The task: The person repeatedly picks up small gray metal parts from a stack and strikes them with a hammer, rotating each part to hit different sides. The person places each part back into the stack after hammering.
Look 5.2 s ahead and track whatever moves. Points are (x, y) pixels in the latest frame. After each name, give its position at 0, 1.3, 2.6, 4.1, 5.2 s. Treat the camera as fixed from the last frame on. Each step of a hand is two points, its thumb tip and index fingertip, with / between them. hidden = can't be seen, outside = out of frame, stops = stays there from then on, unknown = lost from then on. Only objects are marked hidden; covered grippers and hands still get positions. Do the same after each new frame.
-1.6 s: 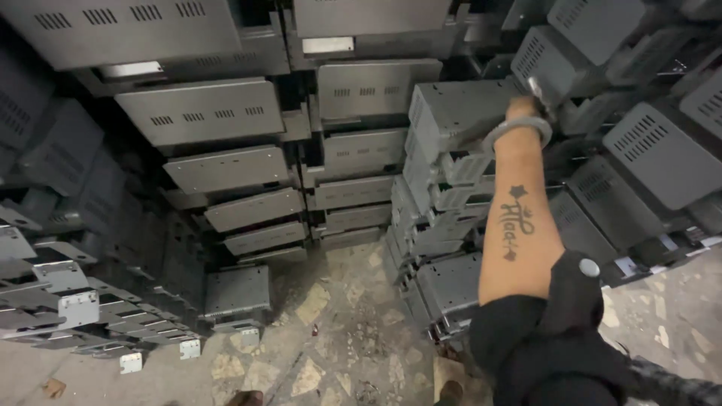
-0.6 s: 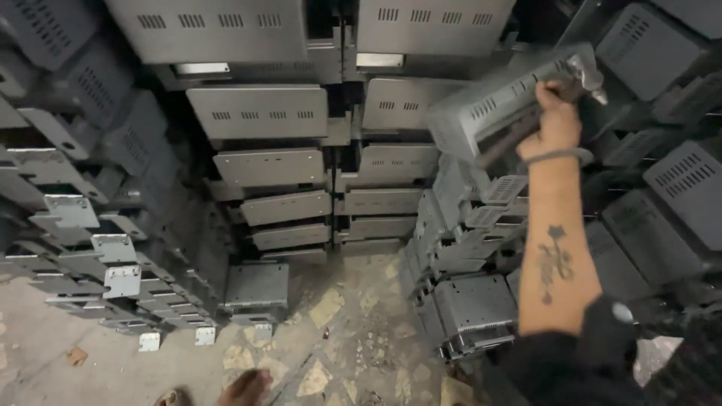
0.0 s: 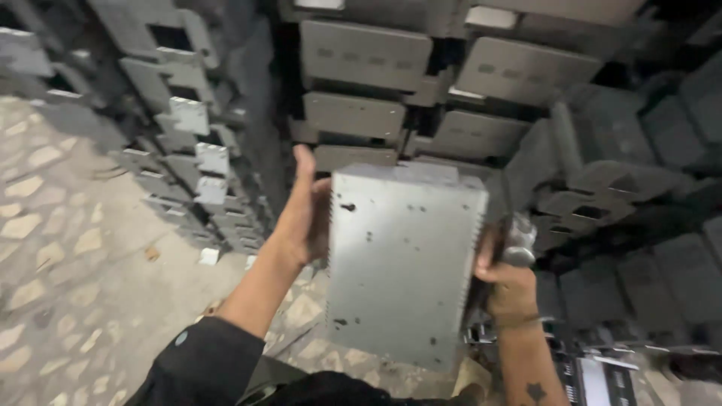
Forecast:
steel hammer with dark handle: (505, 254) (498, 245) (482, 247) (479, 273) (453, 264)
gray vented metal casing: (404, 265) (377, 303) (366, 284) (352, 206) (355, 198)
left hand: (296, 153)/(369, 172) (371, 305)/(371, 285) (372, 281)/(360, 264) (335, 183)/(330, 185) (339, 186)/(347, 178)
right hand: (487, 272)/(498, 265) (468, 259)/(465, 251) (459, 238)/(466, 260) (446, 261)/(448, 260) (442, 266)/(433, 246)

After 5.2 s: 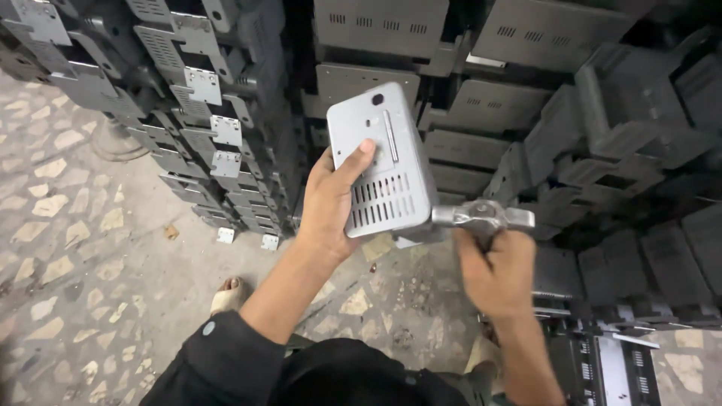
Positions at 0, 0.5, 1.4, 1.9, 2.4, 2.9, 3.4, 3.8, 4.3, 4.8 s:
steel hammer with dark handle: (483, 228) (550, 226) (548, 246) (502, 254) (503, 252) (543, 254) (595, 206) (559, 207) (528, 226) (468, 275)
gray vented metal casing: (381, 161) (378, 158) (379, 153) (383, 146) (398, 150) (400, 148) (424, 175) (422, 263) (451, 177) (410, 165)
left hand: (365, 147)/(372, 142) (366, 145)/(369, 137) (378, 151)/(366, 127) (371, 144)/(368, 127) (383, 145)/(379, 130) (367, 133)/(376, 130) (357, 139)/(376, 140) (365, 256)/(408, 222) (310, 138)/(341, 145) (394, 143)/(391, 149)
right hand: (471, 230)/(462, 209) (504, 216)/(510, 192) (561, 213)/(546, 199) (486, 235)/(481, 225) (488, 237)/(480, 226) (516, 232)/(507, 215) (563, 196)/(552, 173) (535, 204)/(488, 170) (523, 229)/(509, 219) (483, 236)/(476, 249)

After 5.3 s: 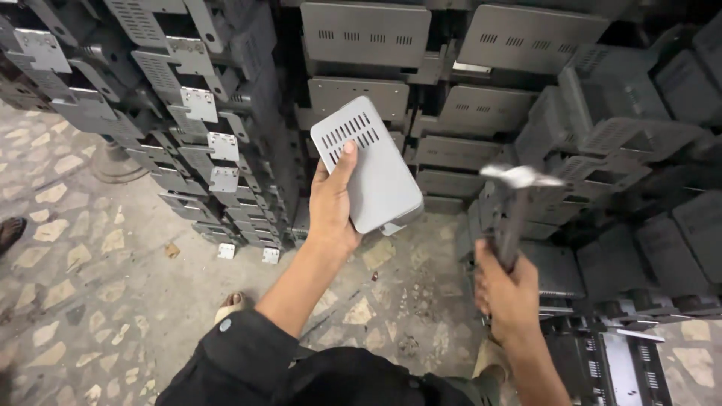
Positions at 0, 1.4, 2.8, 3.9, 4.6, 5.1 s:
steel hammer with dark handle: (512, 220) (484, 267) (502, 144) (490, 168) (521, 142) (485, 177)
gray vented metal casing: (367, 166) (367, 165) (383, 190) (380, 193) (386, 200) (385, 199)
left hand: (348, 149)/(353, 144) (345, 146)/(350, 144) (389, 179)/(380, 167) (385, 177)/(376, 170) (393, 187)/(384, 177) (393, 185)/(385, 178)
right hand: (480, 248)/(479, 256) (446, 267)/(447, 291) (485, 177)/(493, 199) (472, 200)/(480, 220) (503, 186)/(513, 206) (467, 203)/(476, 230)

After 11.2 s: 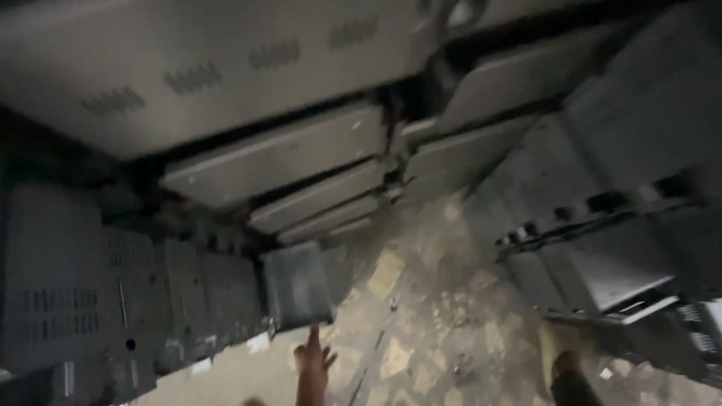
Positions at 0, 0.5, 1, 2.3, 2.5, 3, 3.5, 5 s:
steel hammer with dark handle: hidden outside outside (640, 333) outside (646, 276) (606, 296) (698, 307)

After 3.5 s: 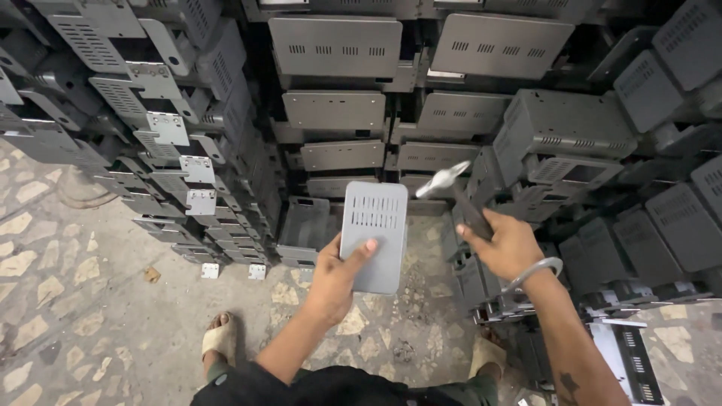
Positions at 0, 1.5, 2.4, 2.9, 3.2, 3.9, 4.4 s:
steel hammer with dark handle: (465, 205) (496, 203) (488, 202) (455, 215) (457, 269) (489, 285) (447, 272)
gray vented metal casing: (373, 237) (377, 237) (378, 227) (370, 217) (365, 197) (368, 186) (369, 184)
left hand: (380, 240)/(371, 231) (384, 242)/(375, 229) (386, 231)/(377, 221) (374, 217)/(365, 212) (349, 196)/(355, 189) (351, 187)/(360, 180) (351, 184)/(359, 179)
right hand: (463, 230)/(478, 235) (466, 221)/(466, 234) (462, 220)/(458, 238) (442, 230)/(447, 254) (429, 281)/(427, 281) (444, 277)/(448, 294) (431, 270)/(438, 243)

